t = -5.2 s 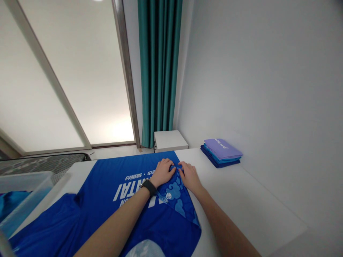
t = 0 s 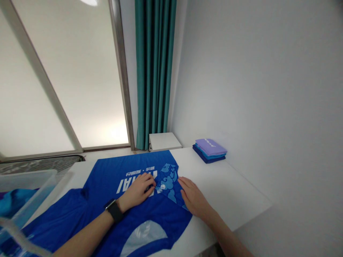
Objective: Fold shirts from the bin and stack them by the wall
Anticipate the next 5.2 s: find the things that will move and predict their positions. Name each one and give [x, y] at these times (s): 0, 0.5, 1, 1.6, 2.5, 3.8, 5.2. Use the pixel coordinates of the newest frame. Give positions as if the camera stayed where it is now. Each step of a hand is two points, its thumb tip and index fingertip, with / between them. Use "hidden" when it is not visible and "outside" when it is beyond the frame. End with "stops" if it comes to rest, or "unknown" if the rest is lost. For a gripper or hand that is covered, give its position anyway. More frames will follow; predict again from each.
left hand: [153, 187]/[155, 189] [154, 187]/[155, 188] [153, 187]/[155, 188] [153, 187]/[155, 188] [173, 178]/[177, 170] [165, 184]/[167, 172] [159, 188]/[161, 175]

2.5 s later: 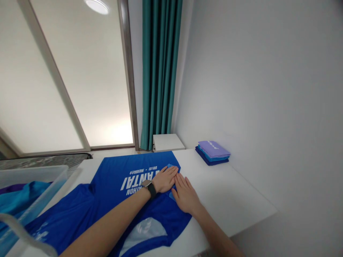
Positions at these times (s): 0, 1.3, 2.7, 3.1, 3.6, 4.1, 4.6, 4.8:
royal blue marathon T-shirt: [138, 191] [138, 193] [139, 192] [136, 195] stops
left hand: [175, 178]/[179, 171] [167, 184]/[170, 172] [161, 188]/[163, 175] [130, 197]/[136, 184] [125, 197]/[133, 189] [109, 191]/[115, 181] [61, 212]/[72, 200] [63, 210]/[74, 202]
right hand: [173, 189]/[174, 177] [174, 185]/[175, 175] [172, 196]/[172, 180] [148, 196]/[149, 179] [134, 195]/[134, 185] stops

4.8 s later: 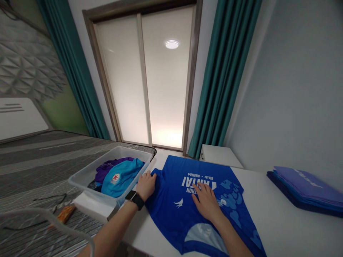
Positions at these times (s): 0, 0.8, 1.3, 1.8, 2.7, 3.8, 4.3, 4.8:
left hand: [151, 180]/[154, 178] [169, 169]/[173, 167] [164, 174]/[170, 172] [162, 173]/[166, 171] [162, 174]/[166, 171] [162, 173]/[164, 172] [162, 173]/[164, 173] [165, 180]/[166, 181]
right hand: [194, 194]/[193, 185] [194, 193]/[193, 184] [194, 194]/[193, 184] [194, 194]/[193, 184] [176, 171]/[174, 171] [174, 175]/[174, 168] [185, 185]/[183, 176] [187, 187]/[182, 183]

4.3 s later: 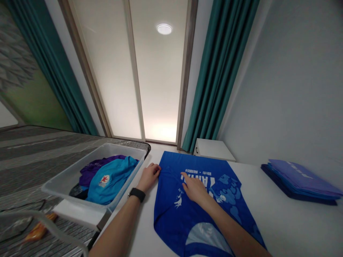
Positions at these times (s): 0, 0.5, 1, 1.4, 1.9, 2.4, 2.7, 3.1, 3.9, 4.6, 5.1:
left hand: [158, 171]/[161, 171] [162, 180]/[164, 181] [154, 224]/[156, 221] [151, 223]/[153, 227] [153, 219]/[154, 221] [153, 222]/[157, 217] [152, 223]/[157, 216] [154, 223]/[157, 222] [171, 192]/[174, 178] [169, 185]/[168, 173] unknown
right hand: [184, 184]/[182, 173] [186, 186]/[180, 181] [187, 186]/[181, 182] [186, 188]/[181, 182] [217, 172]/[212, 171] [185, 186]/[187, 185] [186, 186]/[185, 186] [187, 185]/[183, 180] [176, 199]/[175, 184] [178, 186]/[175, 179] [169, 165]/[168, 166]

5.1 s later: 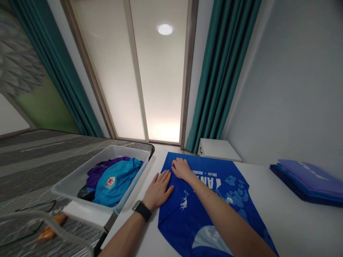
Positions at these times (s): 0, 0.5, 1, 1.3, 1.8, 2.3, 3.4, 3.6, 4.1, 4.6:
right hand: [173, 166]/[173, 167] [171, 168]/[172, 168] [173, 167]/[173, 164] [171, 177]/[168, 169] [170, 181]/[169, 170] [170, 182]/[170, 170] [176, 184]/[175, 172] [188, 190]/[187, 177] [220, 226]/[218, 203] [220, 232]/[218, 205]

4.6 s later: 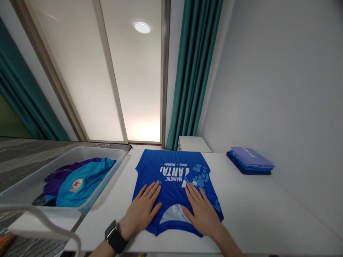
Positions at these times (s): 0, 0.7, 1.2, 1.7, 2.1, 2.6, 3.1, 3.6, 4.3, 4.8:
royal blue marathon T-shirt: [174, 183] [174, 185] [173, 186] [173, 193] [173, 195] [173, 195] [173, 204] [172, 204] [174, 197] [175, 195]
left hand: [161, 205]/[163, 187] [158, 210]/[161, 190] [155, 195]/[158, 179] [152, 206]/[156, 187] [152, 200]/[156, 183] [155, 179]/[156, 169] [154, 188]/[156, 176] [161, 173]/[161, 165] [153, 158]/[154, 155] [147, 153]/[150, 152]
right hand: [183, 207]/[184, 188] [183, 211]/[185, 190] [190, 196]/[191, 182] [192, 206]/[191, 189] [191, 203]/[191, 185] [188, 180]/[189, 171] [191, 189]/[192, 178] [182, 173]/[183, 166] [183, 165]/[182, 160] [182, 166]/[181, 159]

